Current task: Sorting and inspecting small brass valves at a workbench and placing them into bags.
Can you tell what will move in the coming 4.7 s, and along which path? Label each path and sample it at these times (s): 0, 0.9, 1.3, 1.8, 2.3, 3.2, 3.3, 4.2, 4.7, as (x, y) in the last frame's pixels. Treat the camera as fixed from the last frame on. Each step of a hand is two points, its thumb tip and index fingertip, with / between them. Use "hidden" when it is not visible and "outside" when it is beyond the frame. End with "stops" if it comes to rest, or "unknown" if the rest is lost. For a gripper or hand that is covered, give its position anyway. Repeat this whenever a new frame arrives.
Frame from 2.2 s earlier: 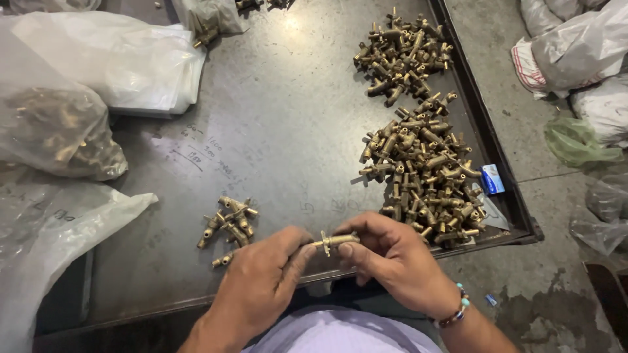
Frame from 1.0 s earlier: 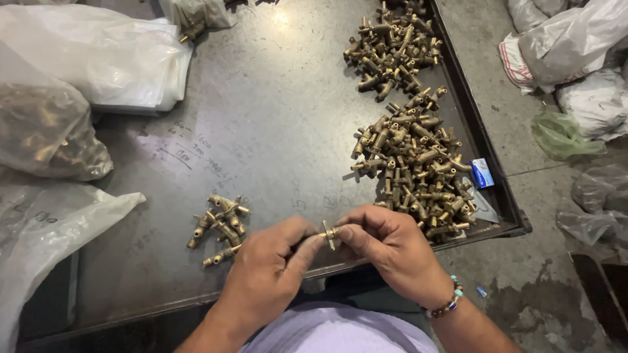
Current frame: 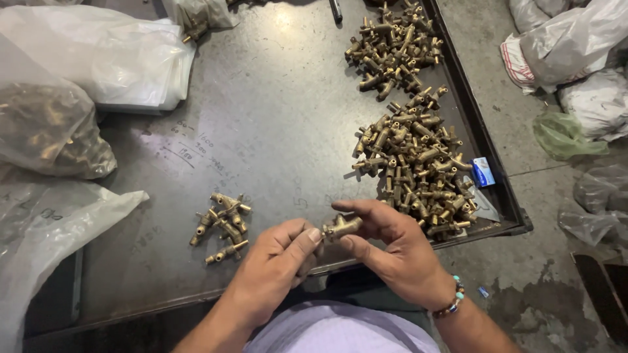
brass valve: (341, 228) (267, 225) (226, 236) (230, 240) stops
brass valve: (369, 166) (369, 166) (357, 181) (318, 240) (317, 241) (325, 236) (324, 236) (331, 228) (326, 237)
left hand: (315, 234)/(315, 256) (253, 233)/(247, 232) (237, 231)/(220, 222) (301, 247)/(293, 241) (301, 244)/(288, 249) (303, 244)/(298, 246) (305, 247)/(297, 247) (305, 240)/(307, 251) (312, 246)/(297, 253)
right hand: (345, 239)/(336, 214) (364, 183)/(369, 167) (361, 192)/(364, 176) (327, 247)/(321, 229) (332, 230)/(324, 237) (333, 235)/(329, 233) (335, 234)/(332, 238) (338, 236)/(329, 214) (338, 225)/(333, 239)

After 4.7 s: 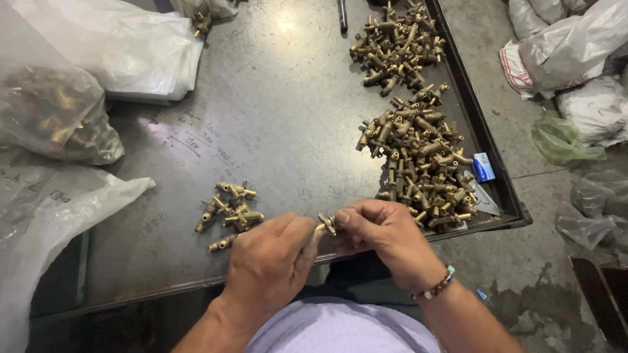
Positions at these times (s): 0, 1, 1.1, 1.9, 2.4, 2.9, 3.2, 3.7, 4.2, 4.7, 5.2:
brass valve: (332, 224) (322, 228) (309, 220) (243, 231) stops
brass valve: (366, 137) (366, 137) (366, 137) (355, 124) (318, 216) (317, 221) (320, 221) (326, 219) stops
left hand: (318, 232)/(303, 239) (305, 237)/(294, 239) (287, 232)/(279, 228) (219, 210)/(212, 212) (294, 233)/(295, 227) (298, 231)/(289, 231) (303, 233)/(292, 235) (299, 226)/(307, 248) (307, 235)/(303, 225) (309, 237)/(304, 233) (303, 228)/(304, 250)
right hand: (343, 214)/(338, 229) (334, 212)/(331, 236) (342, 190)/(344, 192) (351, 137)/(352, 132) (329, 221)/(314, 206) (326, 218)/(312, 219) (327, 220)/(310, 217) (334, 228)/(319, 205) (337, 222)/(326, 219) (340, 219)/(328, 229) (333, 229)/(321, 211)

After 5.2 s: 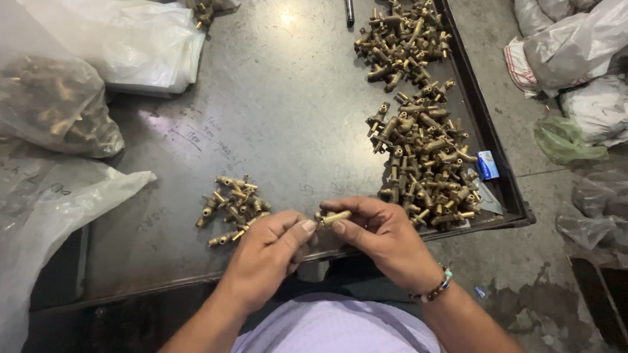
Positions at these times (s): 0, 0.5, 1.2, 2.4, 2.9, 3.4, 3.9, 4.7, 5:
left hand: (309, 224)/(309, 246) (315, 224)/(318, 244) (324, 227)/(319, 221) (318, 217)/(319, 237) (318, 217)/(322, 240) (322, 221)/(323, 241) (328, 227)/(323, 229) (333, 227)/(324, 228) (324, 220)/(316, 241)
right hand: (339, 226)/(327, 208) (346, 228)/(335, 205) (352, 212)/(342, 230) (346, 223)/(333, 197) (348, 232)/(341, 185) (351, 231)/(343, 203) (354, 217)/(341, 218) (352, 217)/(338, 223) (350, 223)/(338, 209)

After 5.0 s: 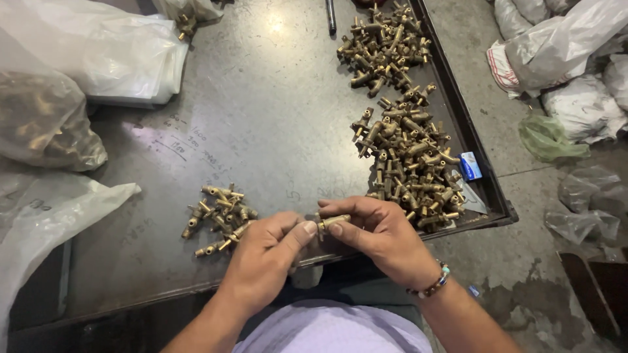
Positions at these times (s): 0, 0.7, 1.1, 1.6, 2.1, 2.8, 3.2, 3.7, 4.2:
brass valve: (331, 223) (332, 227) (292, 211) (216, 226) (237, 205) (262, 223) (247, 214) (260, 187) (260, 187)
brass valve: hidden hidden hidden (373, 131) (332, 202) (315, 219) (306, 228) (297, 219) (294, 216)
left hand: (309, 227)/(302, 248) (314, 228)/(311, 252) (270, 218)/(269, 230) (190, 219)/(191, 236) (209, 216)/(221, 237) (246, 240)/(238, 237) (230, 230)/(219, 227) (284, 236)/(275, 227) (274, 229)/(272, 224)
right hand: (335, 229)/(323, 215) (346, 225)/(337, 211) (369, 164)/(366, 145) (366, 142)/(374, 125) (338, 172)/(321, 179) (277, 219)/(274, 220) (287, 205)/(279, 214) (308, 207)/(295, 191) (315, 205)/(295, 195)

